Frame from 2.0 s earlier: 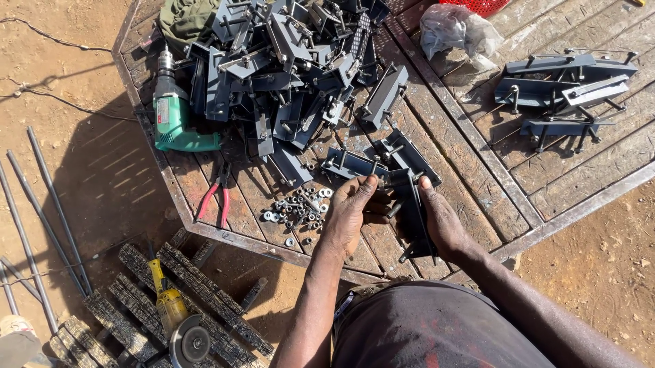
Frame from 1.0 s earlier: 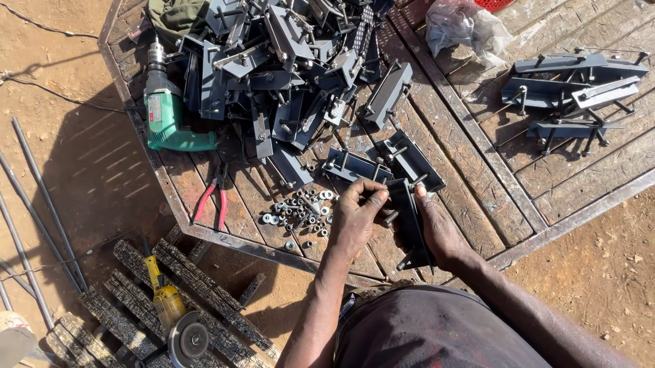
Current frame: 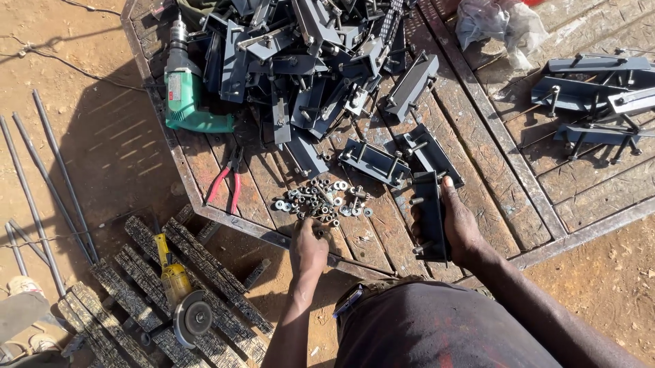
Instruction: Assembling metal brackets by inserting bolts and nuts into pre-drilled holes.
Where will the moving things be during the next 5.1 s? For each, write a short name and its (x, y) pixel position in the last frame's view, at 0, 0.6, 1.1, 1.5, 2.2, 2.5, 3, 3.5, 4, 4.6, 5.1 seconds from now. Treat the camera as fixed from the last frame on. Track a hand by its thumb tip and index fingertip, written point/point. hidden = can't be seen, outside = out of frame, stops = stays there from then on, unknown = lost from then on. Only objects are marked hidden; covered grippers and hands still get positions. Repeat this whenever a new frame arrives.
dark gray metal bracket with bolts: (430, 217) (447, 186) (454, 193) (458, 196) (461, 192) (460, 192) (461, 193) (463, 192) (450, 201) stops
small steel nut: hidden (412, 225) (428, 229) (431, 230) (435, 230) (433, 229) (434, 233) (433, 231) (432, 238) stops
left hand: (324, 236)/(322, 223) (413, 236)/(413, 218) (424, 235)/(420, 230) (428, 238)/(425, 232) (430, 235)/(431, 225) (427, 236)/(427, 231) (424, 235)/(426, 234) (433, 243)/(425, 225) (428, 240)/(425, 244) (428, 252)/(428, 237) (426, 244)/(427, 234)
right hand: (438, 176)/(415, 204) (481, 144)/(427, 162) (493, 154)/(433, 168) (501, 157)/(438, 172) (508, 154)/(442, 167) (503, 153)/(441, 167) (507, 156)/(443, 170) (510, 155)/(446, 171) (490, 161)/(433, 180) stops

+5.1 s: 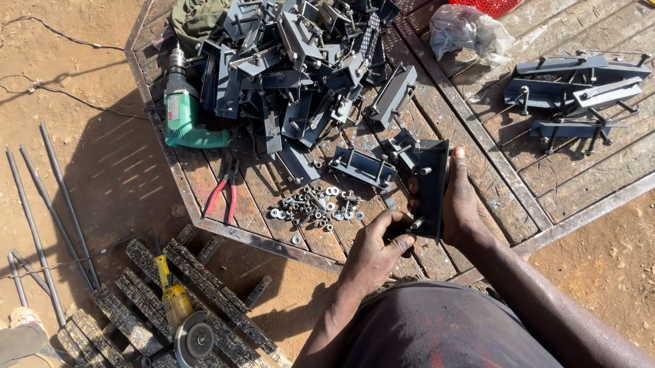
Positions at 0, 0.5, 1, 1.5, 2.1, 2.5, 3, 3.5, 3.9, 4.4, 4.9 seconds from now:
dark gray metal bracket with bolts: (430, 189) (427, 191) (428, 190) (427, 191) (426, 193) (426, 192) (428, 192) (428, 191) (427, 194) (428, 197) (410, 225)
left hand: (410, 232)/(411, 223) (414, 236)/(406, 227) (412, 231)/(409, 234) (418, 234)/(411, 226) (414, 235)/(409, 238) (408, 233)/(406, 236) (409, 235)/(409, 245) (409, 236)/(411, 235) (409, 242)/(409, 237) (404, 238)/(408, 243) (388, 203)/(387, 192)
right hand: (460, 149)/(412, 171) (457, 151)/(409, 175) (458, 147)/(410, 172) (455, 149)/(409, 173) (455, 152)/(407, 177) (453, 152)/(408, 176) (456, 150)/(410, 175) (453, 150)/(410, 174) (453, 153)/(409, 179) (455, 157)/(410, 181) (416, 184)/(392, 221)

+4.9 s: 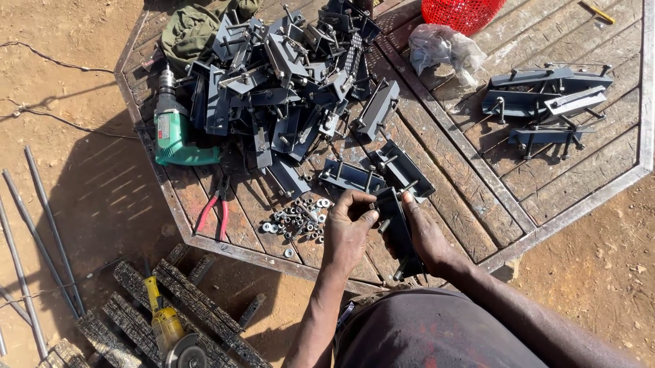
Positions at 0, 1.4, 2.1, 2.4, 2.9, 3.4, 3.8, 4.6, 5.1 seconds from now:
dark gray metal bracket with bolts: (399, 232) (400, 225) (405, 217) (409, 214) (403, 226) (411, 224) stops
left hand: (376, 212)/(375, 201) (309, 211)/(310, 209) (322, 240)/(320, 234) (325, 238)/(324, 234) (332, 242)/(334, 240) (351, 230)/(347, 223) (381, 215)/(378, 211) stops
right hand: (402, 192)/(381, 230) (402, 185)/(385, 222) (414, 177)/(393, 207) (414, 176)/(393, 203) (401, 187)/(397, 201) (385, 211)/(396, 198) (387, 212)/(399, 197) stops

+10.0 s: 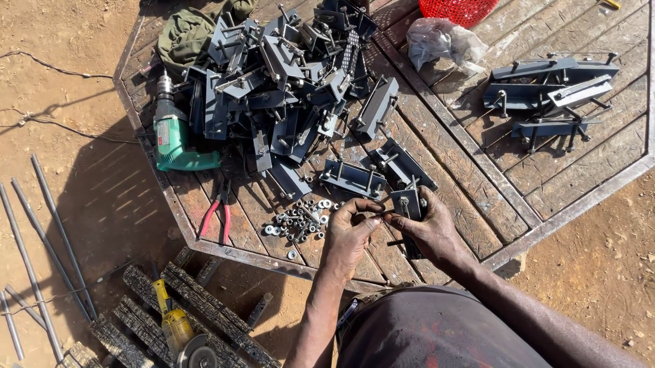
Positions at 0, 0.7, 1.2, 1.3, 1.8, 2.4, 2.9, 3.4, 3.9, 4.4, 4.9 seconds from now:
dark gray metal bracket with bolts: (410, 222) (411, 226) (414, 228) (414, 228) (416, 227) (415, 227) (414, 227) (416, 227) (416, 230) (418, 226) (432, 212)
left hand: (380, 217)/(379, 209) (379, 223)/(378, 210) (383, 214)/(383, 217) (384, 221)/(386, 214) (383, 214)/(384, 214) (381, 220)/(386, 213) (385, 219)/(384, 211) (385, 217)/(386, 212) (387, 213)/(384, 204) (374, 230)/(383, 214) (376, 230)/(386, 214)
right hand: (382, 221)/(398, 204) (384, 214)/(396, 200) (388, 213)/(400, 199) (392, 214)/(402, 204) (395, 212)/(404, 204) (392, 211)/(401, 200) (390, 213)/(401, 198) (391, 212)/(403, 198) (389, 216)/(402, 200) (395, 212)/(407, 203) (413, 187)/(426, 192)

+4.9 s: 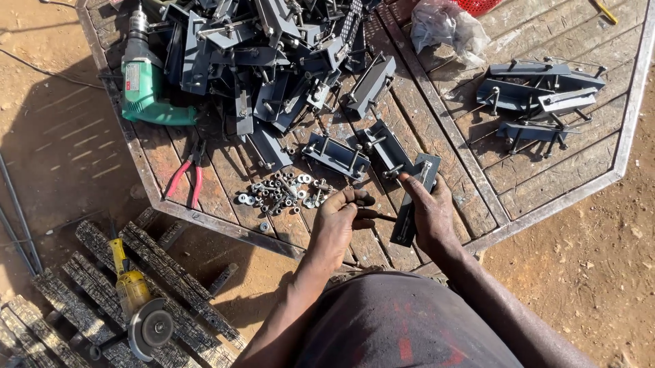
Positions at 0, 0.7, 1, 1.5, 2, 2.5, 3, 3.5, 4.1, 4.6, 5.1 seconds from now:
dark gray metal bracket with bolts: (414, 199) (417, 199) (418, 199) (417, 200) (418, 201) (421, 200) (418, 197) (405, 177) (400, 171) stops
small steel nut: hidden (375, 212) (376, 211) (377, 215) (379, 215) (379, 213) (377, 213) (369, 198) stops
left hand: (356, 212)/(368, 197) (374, 215)/(376, 212) (378, 210)/(370, 213) (380, 217)/(375, 209) (384, 216)/(384, 205) (379, 215)/(377, 208) (374, 218)/(381, 209) (368, 195)/(368, 194) (366, 191)/(367, 190) (367, 190)/(363, 184) (377, 205)/(370, 182)
right hand: (400, 172)/(412, 179) (400, 174)/(413, 180) (400, 174)/(413, 180) (401, 175)/(414, 180) (404, 177)/(416, 185) (408, 175)/(419, 184) (404, 171)/(416, 182) (385, 148)/(397, 159) (371, 139)/(385, 147) (376, 140)/(388, 149) (376, 141)/(390, 150)

